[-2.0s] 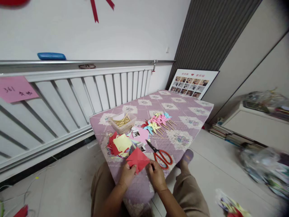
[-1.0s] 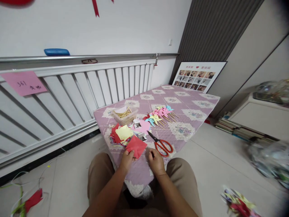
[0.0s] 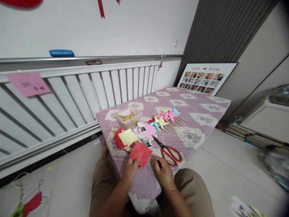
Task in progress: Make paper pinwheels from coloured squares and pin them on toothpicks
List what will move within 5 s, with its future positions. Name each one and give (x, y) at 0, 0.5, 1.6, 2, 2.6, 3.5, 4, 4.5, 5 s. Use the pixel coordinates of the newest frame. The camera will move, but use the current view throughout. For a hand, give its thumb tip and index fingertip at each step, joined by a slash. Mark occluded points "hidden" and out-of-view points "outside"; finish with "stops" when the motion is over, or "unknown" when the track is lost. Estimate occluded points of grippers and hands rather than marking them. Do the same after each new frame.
left hand: (139, 158)/(140, 160) (138, 158)/(140, 159) (137, 155)/(140, 153) (138, 153)/(140, 151) (138, 153)/(138, 152) unknown
right hand: (156, 161)/(154, 161) (145, 164)/(145, 161) (147, 162)/(143, 161) (147, 162)/(143, 160) (144, 163)/(141, 162) (145, 159)/(144, 163) (146, 159)/(144, 164) (146, 159)/(145, 164) (149, 156)/(149, 155)

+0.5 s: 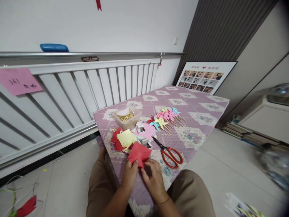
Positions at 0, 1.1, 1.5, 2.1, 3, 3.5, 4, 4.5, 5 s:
red paper square (pinwheel): (139, 154) (140, 156) (138, 156) (137, 156) (139, 156) (140, 157) (140, 157) (141, 158) (147, 163)
left hand: (137, 160)/(139, 162) (136, 157)/(139, 155) (137, 155)/(139, 153) (138, 156)/(137, 154) unknown
right hand: (144, 167)/(144, 164) (147, 164)/(143, 164) (147, 164)/(143, 163) (143, 166)/(140, 165) (145, 161)/(144, 166) (145, 161)/(144, 167) (146, 161)/(145, 167) (149, 158)/(149, 157) (147, 165)/(144, 163)

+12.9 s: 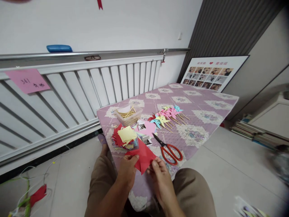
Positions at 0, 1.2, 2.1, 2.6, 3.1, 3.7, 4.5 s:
red paper square (pinwheel): (142, 156) (144, 159) (144, 157) (140, 154) (142, 162) (144, 164) (145, 163)
left hand: (142, 155)/(142, 154) (144, 160)/(143, 157) (146, 159)/(144, 157) (139, 153)/(139, 156) (137, 159)/(136, 163) (140, 164)/(137, 166) (142, 164)/(142, 165)
right hand: (150, 159)/(150, 158) (149, 165)/(149, 171) (148, 161)/(149, 169) (153, 165)/(153, 166) (156, 168)/(149, 166) (148, 165)/(151, 173) (148, 162)/(151, 169)

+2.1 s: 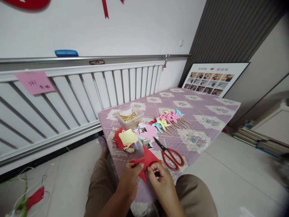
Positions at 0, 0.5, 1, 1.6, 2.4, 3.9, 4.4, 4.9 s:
red paper square (pinwheel): (145, 161) (142, 158) (144, 166) (145, 169) (146, 168) (146, 166) (142, 166) (135, 161)
left hand: (147, 163)/(145, 161) (140, 157)/(140, 160) (139, 163)/(137, 167) (141, 168)/(138, 170) (143, 168)/(143, 170) (145, 167)/(147, 167) unknown
right hand: (149, 166)/(150, 174) (154, 170)/(154, 171) (158, 173)/(150, 170) (149, 169)/(152, 178) (149, 166)/(153, 173) (149, 165)/(152, 144) (145, 162)/(148, 147) (152, 148)/(150, 151)

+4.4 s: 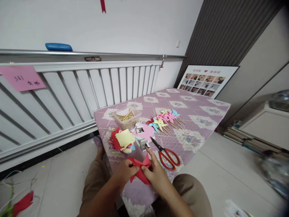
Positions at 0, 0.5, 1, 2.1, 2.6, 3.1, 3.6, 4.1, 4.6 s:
red paper square (pinwheel): (140, 168) (132, 162) (132, 161) (131, 163) (131, 162) (131, 162) (131, 162) (133, 163) (145, 162)
right hand: (143, 164)/(146, 148) (149, 148)/(148, 151) (141, 146)/(142, 143) (151, 157)/(150, 162) (149, 160)/(148, 162) (148, 161)/(150, 164) (143, 159)/(146, 165) (147, 161)/(148, 163) (159, 160)/(159, 160)

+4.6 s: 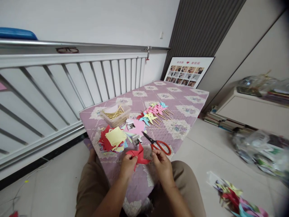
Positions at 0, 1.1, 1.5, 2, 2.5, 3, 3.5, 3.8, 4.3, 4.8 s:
red paper square (pinwheel): (138, 157) (140, 151) stops
right hand: (152, 153)/(151, 153) (144, 154)/(141, 156) (143, 155)/(141, 156) (143, 155)/(142, 157) (142, 155)/(141, 157) (142, 155)/(141, 157) (142, 155)/(141, 158) (142, 155)/(141, 159) (142, 155)/(144, 154) (141, 155)/(143, 145)

